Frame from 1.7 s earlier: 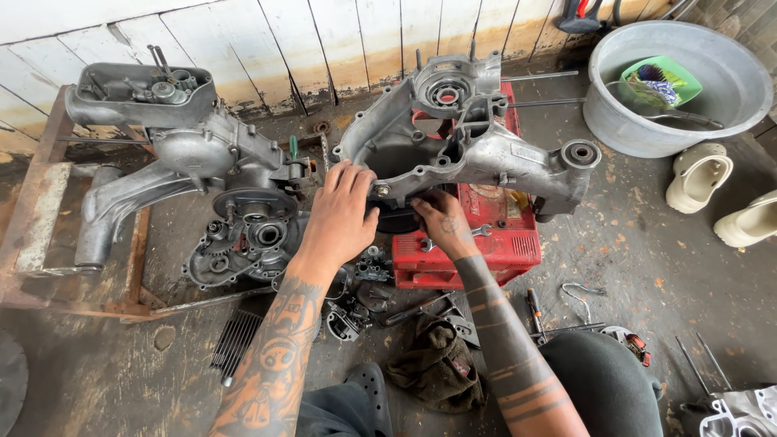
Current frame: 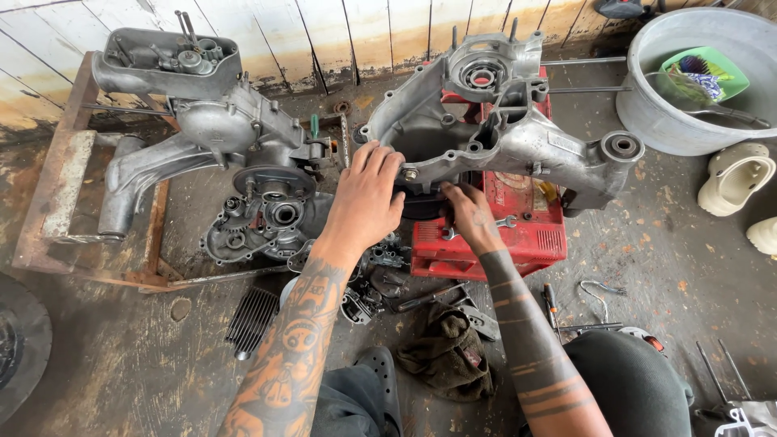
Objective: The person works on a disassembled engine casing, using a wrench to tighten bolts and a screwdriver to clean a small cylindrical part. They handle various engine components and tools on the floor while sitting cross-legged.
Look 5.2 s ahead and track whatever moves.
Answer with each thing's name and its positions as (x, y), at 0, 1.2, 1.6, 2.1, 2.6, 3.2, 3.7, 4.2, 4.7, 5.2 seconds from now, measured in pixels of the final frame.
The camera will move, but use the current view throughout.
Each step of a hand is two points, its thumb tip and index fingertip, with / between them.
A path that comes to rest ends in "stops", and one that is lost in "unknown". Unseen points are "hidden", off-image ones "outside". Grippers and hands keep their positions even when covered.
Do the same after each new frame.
small dark cylindrical metal part: (437, 187) (439, 186) (437, 185) (437, 188) (440, 188) (472, 200) (553, 236) (564, 322) (558, 378) (577, 417)
left hand: (400, 196)/(401, 163) (399, 196)/(400, 162) (399, 195)/(399, 162) (399, 197)/(399, 162) (398, 198)/(398, 163) (398, 198)/(403, 154) (468, 213)/(484, 176) (549, 338)/(554, 322) (534, 379)/(555, 367) (547, 405)/(572, 400)
right hand: (443, 185)/(441, 194) (442, 195)/(441, 182) (445, 182)/(444, 192) (442, 188)/(445, 182) (447, 191)/(445, 184) (479, 188)/(476, 206) (572, 206)/(557, 249) (590, 323)/(570, 336) (561, 406)/(568, 364) outside/(584, 414)

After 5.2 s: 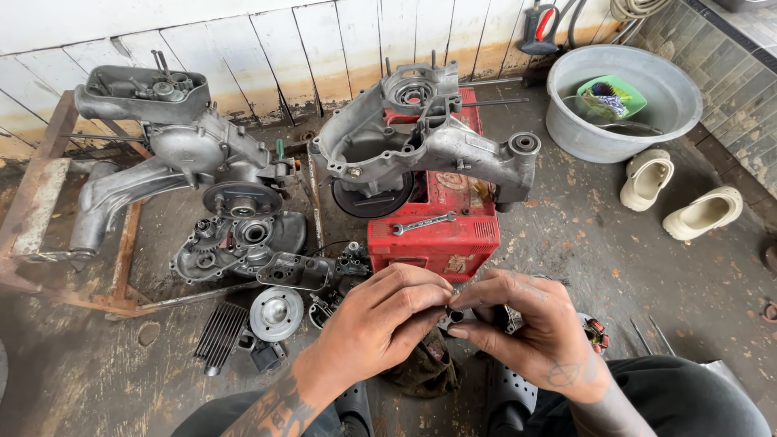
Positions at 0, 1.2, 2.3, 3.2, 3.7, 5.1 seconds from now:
small dark cylindrical metal part: (454, 314) (462, 315) hidden (434, 268) (425, 221) (451, 193)
long screwdriver with black and orange handle: (501, 308) (501, 308) (501, 308) (509, 308) (621, 262) outside
left hand: (437, 314)/(444, 296) (442, 317)/(449, 299) (416, 317)/(420, 312) (427, 282)/(439, 266) (431, 240)/(424, 213) (442, 212)/(448, 182)
right hand: (455, 338)/(457, 310) (461, 340)/(468, 309) (515, 319)/(515, 315) (516, 322)/(519, 321) (586, 251)/(597, 252) (573, 218)/(553, 207)

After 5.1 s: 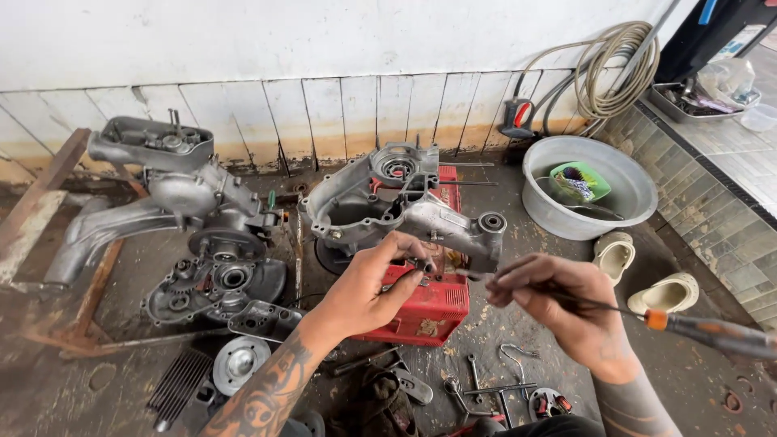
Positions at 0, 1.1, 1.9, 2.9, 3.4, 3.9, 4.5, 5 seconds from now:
small dark cylindrical metal part: (424, 266) (404, 289) (407, 295) (407, 308) (407, 305) (415, 299) (416, 302) (410, 297)
long screwdriver with black and orange handle: (649, 318) (572, 366) (574, 282) (622, 350) (615, 353) (605, 327) (581, 333) (618, 346)
left hand: (415, 281)/(421, 257) (406, 305)/(413, 283) (406, 301)/(416, 289) (402, 318)/(409, 301) (403, 317)/(406, 296) (411, 320)/(423, 289) (413, 320)/(425, 293) (406, 313)/(411, 292)
right hand: (515, 296)/(500, 286) (455, 319)/(446, 300) (476, 284)/(471, 298) (490, 323)/(481, 309) (489, 334)/(480, 319) (499, 332)/(453, 309) (479, 332)/(436, 309) (507, 318)/(485, 305)

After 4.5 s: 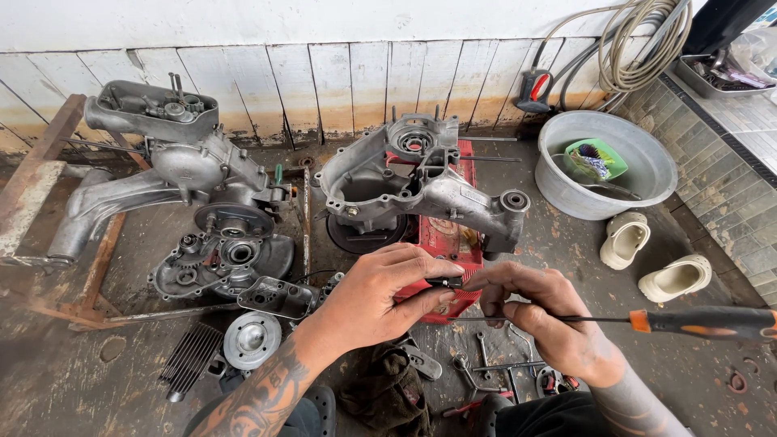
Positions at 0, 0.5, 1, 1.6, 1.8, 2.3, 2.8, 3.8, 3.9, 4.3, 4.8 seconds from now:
small dark cylindrical metal part: (448, 282) (443, 277) (446, 281) (448, 285) (445, 273) (445, 276) (440, 270) (440, 264) (445, 270) (444, 275) (447, 282)
long screwdriver with black and orange handle: (630, 320) (672, 335) (658, 355) (638, 309) (636, 310) (632, 303) (630, 312) (668, 350) (647, 351) (672, 332) (654, 335)
left hand: (444, 301)/(459, 273) (437, 294)/(444, 272) (441, 299)/(450, 274) (438, 296)/(455, 278) (439, 290)/(450, 265) (434, 289)/(450, 268) (432, 273)/(445, 263) (432, 282)/(435, 265) (435, 289)/(441, 269) (433, 291)/(440, 272) (439, 290)/(444, 279)
right hand: (515, 315)/(469, 290) (545, 301)/(522, 287) (511, 323)/(509, 312) (511, 294)/(505, 304) (507, 289)/(497, 287) (507, 290)/(497, 294) (500, 278)/(497, 290) (520, 304)/(520, 298) (508, 312)/(506, 306) (529, 301)/(527, 296) (508, 300)/(512, 305)

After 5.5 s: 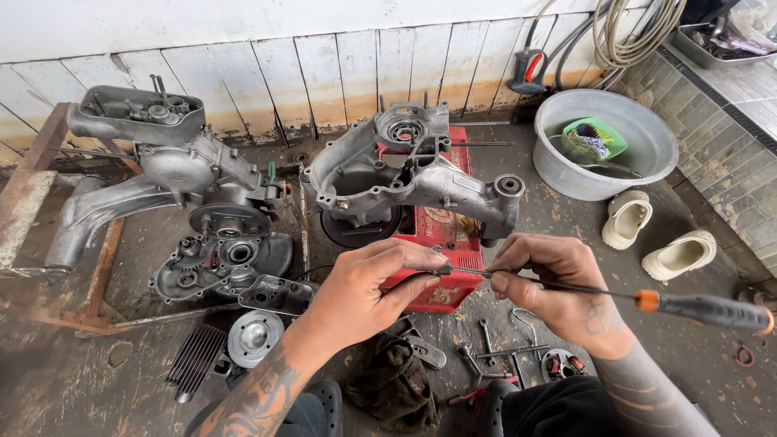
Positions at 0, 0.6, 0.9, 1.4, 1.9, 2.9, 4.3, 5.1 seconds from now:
small dark cylindrical metal part: (441, 269) (444, 272) (437, 265) (414, 250) (416, 265) (429, 266) (425, 273) (421, 278)
long screwdriver with black and orange handle: (636, 297) (642, 293) (624, 310) (644, 303) (672, 321) (609, 396) (577, 416) (596, 414)
left hand: (431, 277)/(436, 268) (434, 281)/(442, 268) (429, 274)/(441, 261) (407, 257)/(420, 247) (398, 273)/(414, 253) (418, 279)/(428, 260) (418, 274)/(430, 269) (411, 274)/(425, 272)
right hand: (490, 280)/(498, 287) (492, 281)/(498, 291) (483, 282)/(487, 287) (511, 256)/(506, 257) (527, 301)/(524, 286) (482, 317)/(473, 298) (470, 324)/(461, 306) (473, 329)/(470, 315)

